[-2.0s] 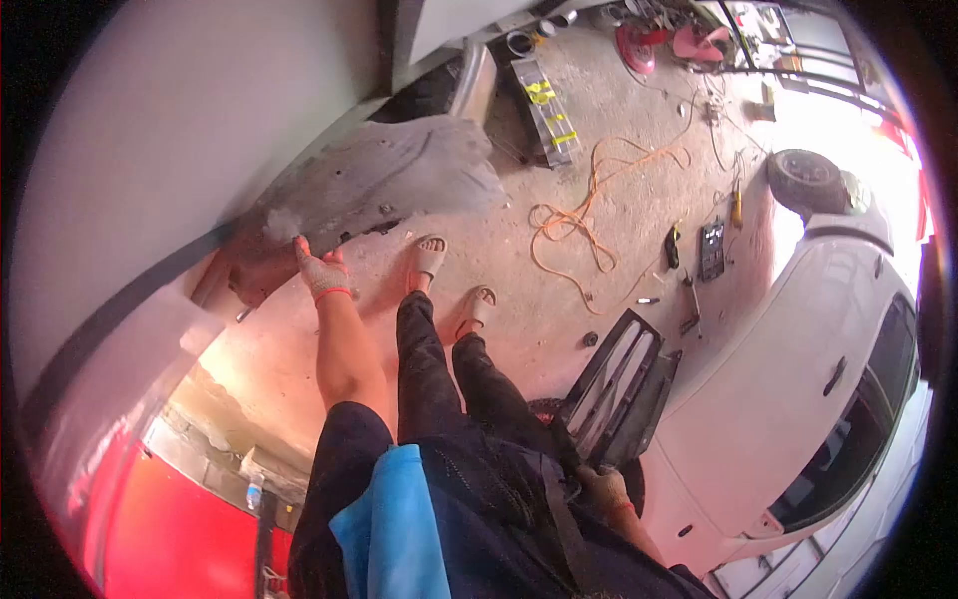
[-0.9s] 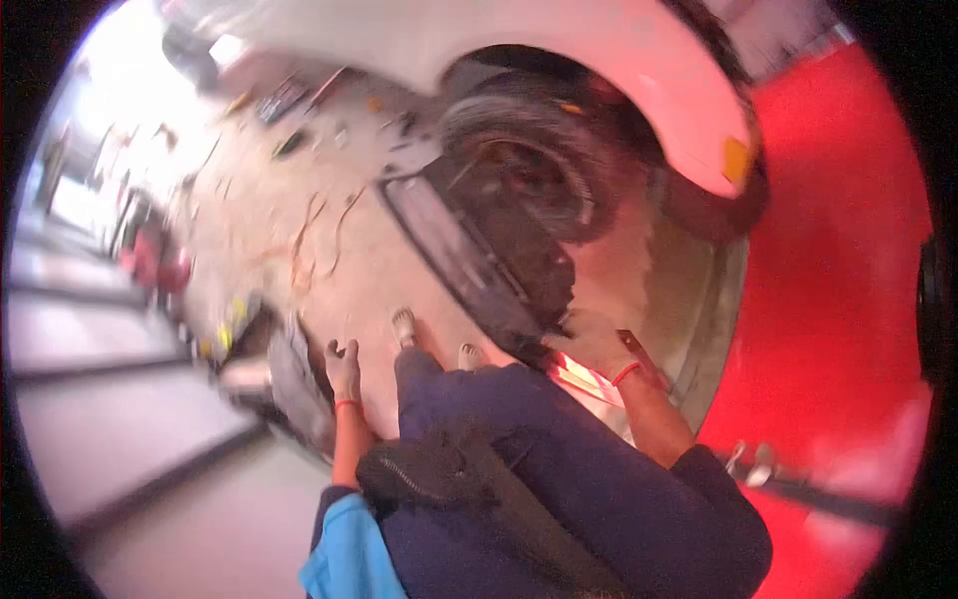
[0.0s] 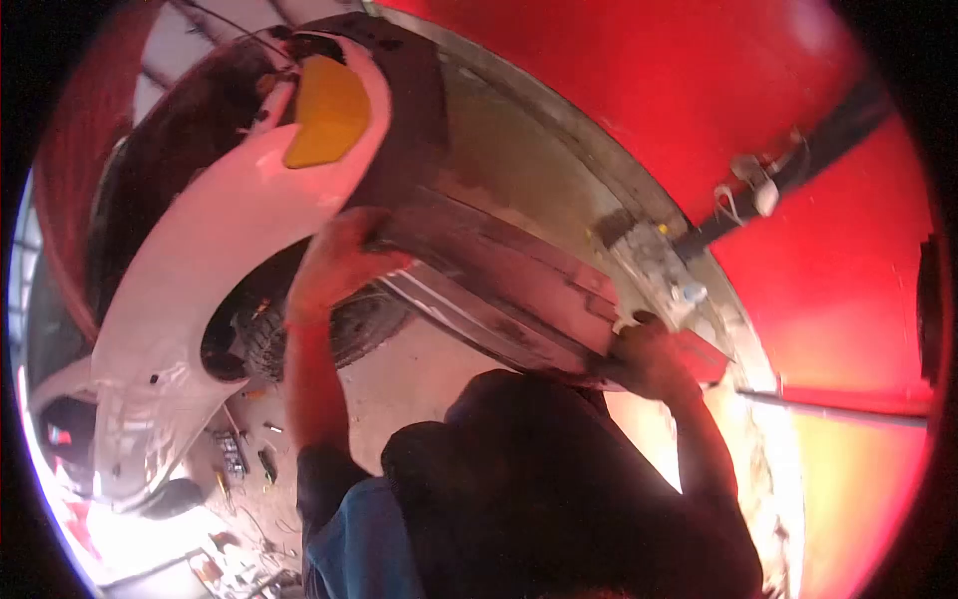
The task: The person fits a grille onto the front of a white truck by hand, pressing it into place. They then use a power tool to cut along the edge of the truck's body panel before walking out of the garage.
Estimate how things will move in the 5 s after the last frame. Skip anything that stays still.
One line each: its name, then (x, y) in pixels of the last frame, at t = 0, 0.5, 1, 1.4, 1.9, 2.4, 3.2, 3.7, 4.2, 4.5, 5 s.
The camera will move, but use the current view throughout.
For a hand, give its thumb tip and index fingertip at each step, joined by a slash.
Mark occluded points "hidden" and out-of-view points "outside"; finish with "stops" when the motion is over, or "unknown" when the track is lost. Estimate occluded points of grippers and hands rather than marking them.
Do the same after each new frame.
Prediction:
black grille with chrome slats: (516, 299) (565, 161) (458, 23) (358, 13) (314, 35) (309, 40) (309, 52) stops
left hand: (399, 250)/(377, 209) (491, 149)/(477, 135) (378, 63)/(381, 71) (323, 54)/(322, 61) (316, 44)/(315, 55) (313, 38)/(308, 53) (318, 32)/(310, 45) (301, 46)/(282, 62) (307, 48)/(294, 49) (288, 58)/(279, 56) (293, 54)/(277, 57)
right hand: (599, 367)/(614, 356) (664, 212)/(666, 202) outside outside (345, 20)/(340, 29) (340, 26)/(337, 33) (339, 49)/(338, 51) stops

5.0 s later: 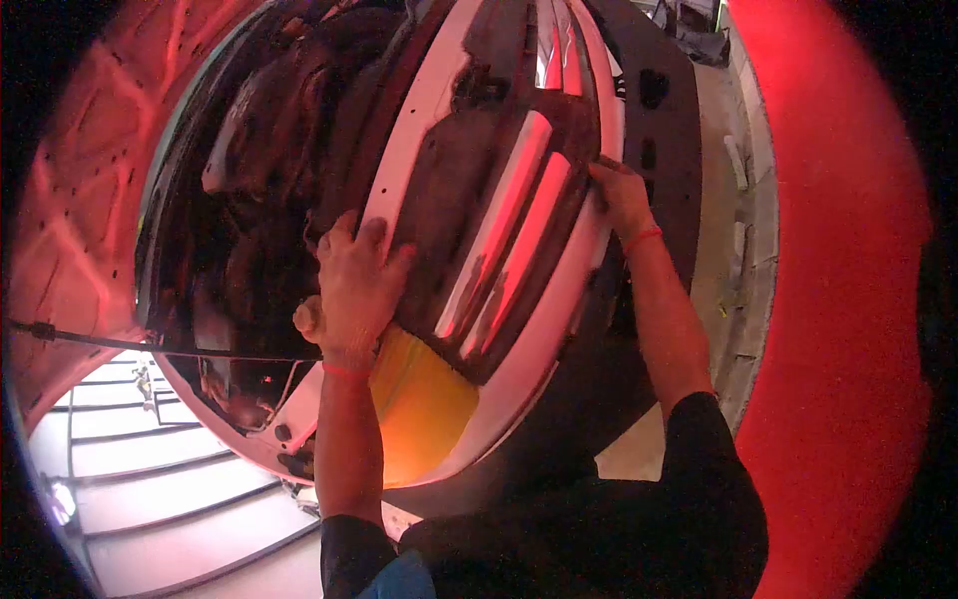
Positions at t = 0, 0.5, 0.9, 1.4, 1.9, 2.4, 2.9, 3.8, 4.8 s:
black grille with chrome slats: (501, 180) (526, 162) (542, 143) (537, 143) (524, 135) (531, 139) (558, 130) (532, 134) (531, 126)
left hand: (406, 249)/(376, 222) (481, 212)/(464, 168) (496, 203)/(485, 179) (493, 212)/(491, 185) (463, 214)/(447, 172) (489, 203)/(482, 172) (529, 195)/(527, 164) (489, 209)/(488, 178) (491, 211)/(494, 180)
right hand: (589, 166)/(591, 156) (604, 161)/(597, 161) (605, 160)/(596, 162) (592, 164)/(594, 158) (594, 161)/(595, 158) (600, 159)/(600, 153) (625, 158)/(618, 153) (596, 156)/(606, 144) (582, 88)/(578, 76)

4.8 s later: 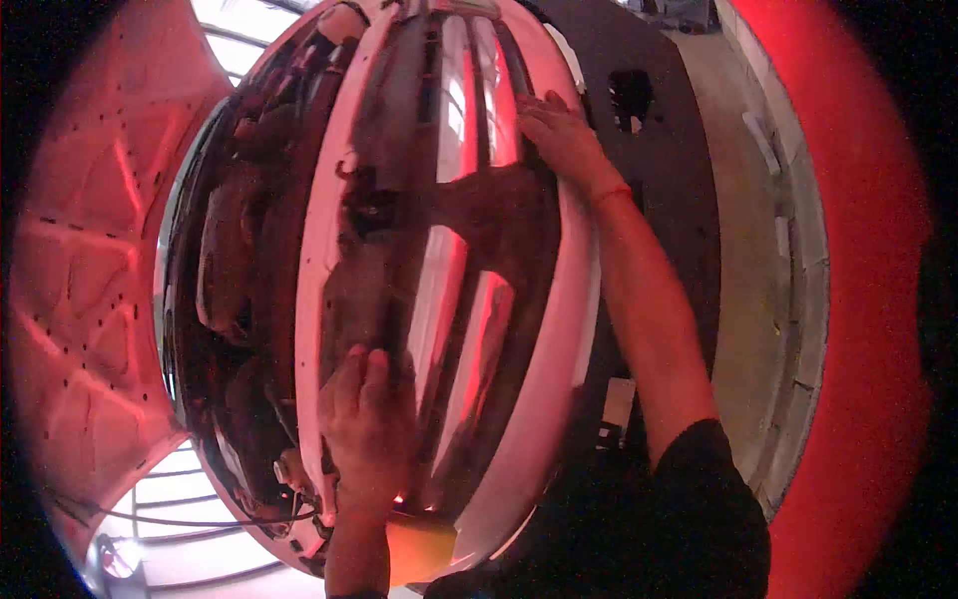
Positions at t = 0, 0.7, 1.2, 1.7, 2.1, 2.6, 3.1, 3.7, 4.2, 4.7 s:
black grille with chrome slats: (446, 232) (429, 234) (397, 322) (378, 389) (412, 294) (427, 259) (428, 233) (444, 193) (438, 201) (431, 201)
left hand: (401, 378)/(383, 354) (371, 441)/(332, 397) (357, 456)/(307, 410) (285, 383)/(277, 346) (341, 369)/(301, 325) (329, 375)/(293, 322) (295, 363)/(272, 325) (302, 316)/(274, 300) (278, 238)/(257, 264) (260, 273)/(255, 286)
right hand: (526, 131)/(519, 114) (502, 126)/(514, 92) (489, 230)/(497, 175) (643, 457)/(693, 407) (730, 588)/(740, 581) outside unknown

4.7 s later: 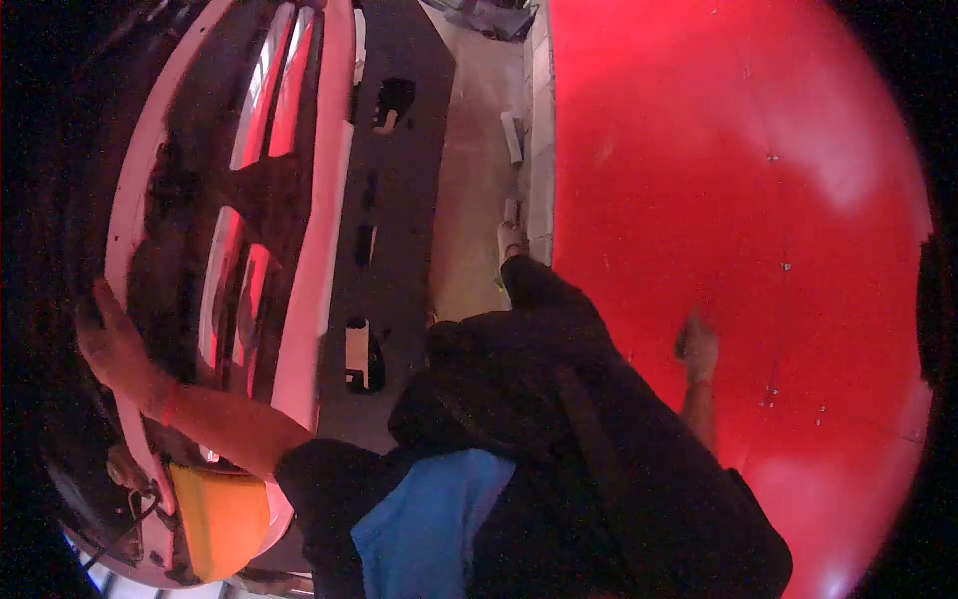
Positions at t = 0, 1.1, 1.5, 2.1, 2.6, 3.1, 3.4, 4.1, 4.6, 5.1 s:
black grille with chrome slats: (228, 202) (216, 212) (231, 155) (259, 98) (253, 110) (256, 110) (259, 106) (248, 115) (258, 110) (255, 111)
left hand: (98, 278)/(83, 292) (130, 241)/(104, 264) (130, 263)/(104, 287) (220, 92)/(201, 73) (215, 101)/(195, 78) (222, 94)/(200, 75) (227, 76)/(211, 59) (208, 40)/(184, 40) stops
right hand: (694, 307)/(688, 331) (517, 99)/(513, 99) (296, 70)/(307, 51) (291, 84)/(294, 68) (285, 92)/(285, 78) (292, 87)/(297, 68) (292, 88)/(298, 66) (288, 91)/(288, 73) (280, 110)/(286, 76) (278, 112)/(284, 78)

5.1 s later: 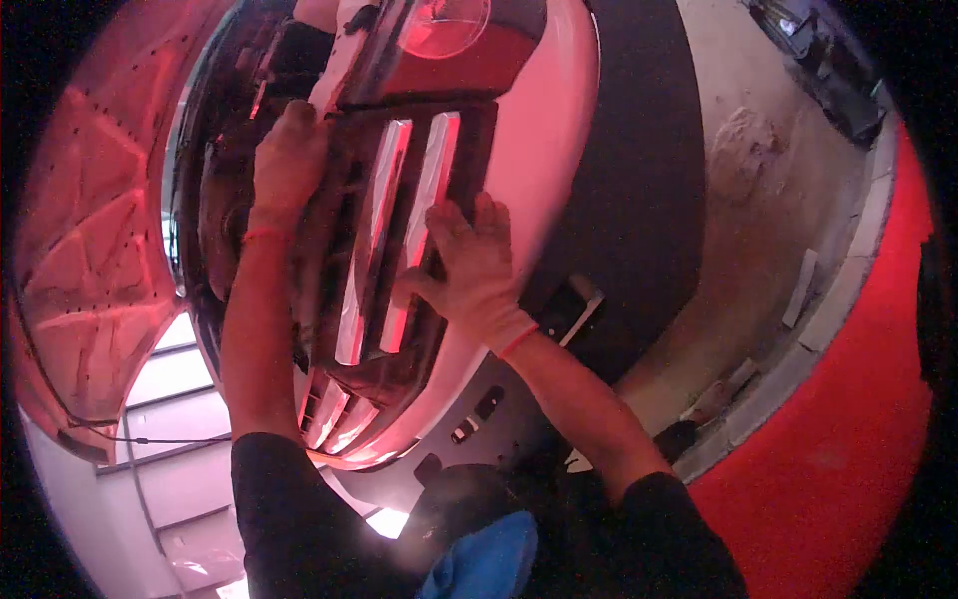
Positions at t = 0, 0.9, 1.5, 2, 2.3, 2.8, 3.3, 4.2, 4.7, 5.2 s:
black grille with chrome slats: (377, 270) (429, 293) (447, 301) (335, 375) (327, 377) (333, 361) (336, 358) (358, 348) (367, 353) (378, 342)

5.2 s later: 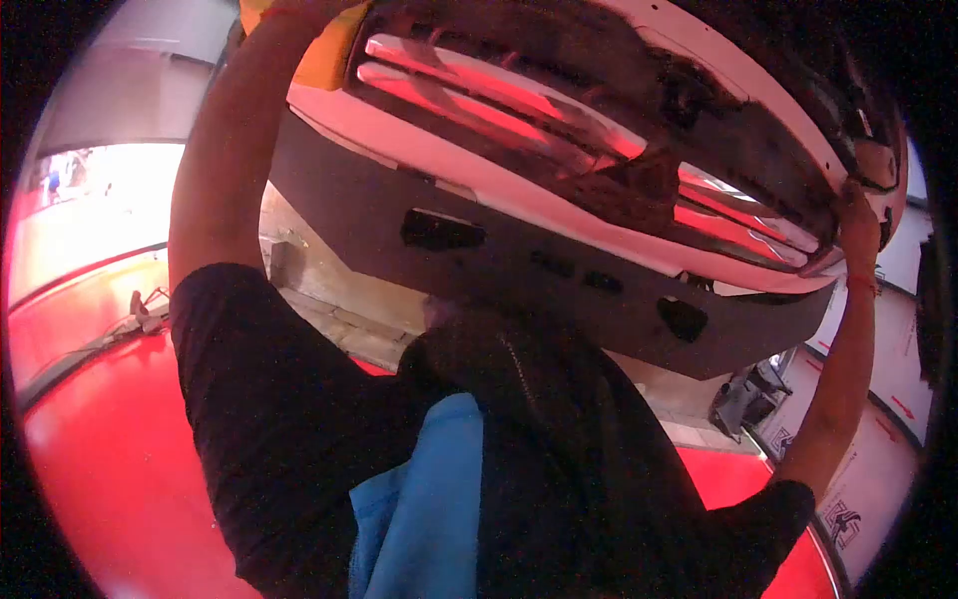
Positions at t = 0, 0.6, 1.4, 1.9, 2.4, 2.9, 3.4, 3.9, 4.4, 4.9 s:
black grille with chrome slats: (621, 147) (619, 124) (476, 100) (488, 107) (531, 90) (519, 104) (614, 108) (633, 137) (650, 136) (648, 133)
left hand: outside outside (364, 96)/(349, 73) (418, 133)/(383, 97) (406, 134)/(374, 98) (406, 145)/(376, 109) outside outside outside outside
right hand: (845, 196)/(847, 178) (845, 194)/(850, 175) (446, 19)/outside (431, 29)/outside (436, 28)/outside (433, 26)/outside (419, 22)/outside (801, 178)/(822, 178) (769, 212)/(786, 247) (760, 246)/(760, 266)

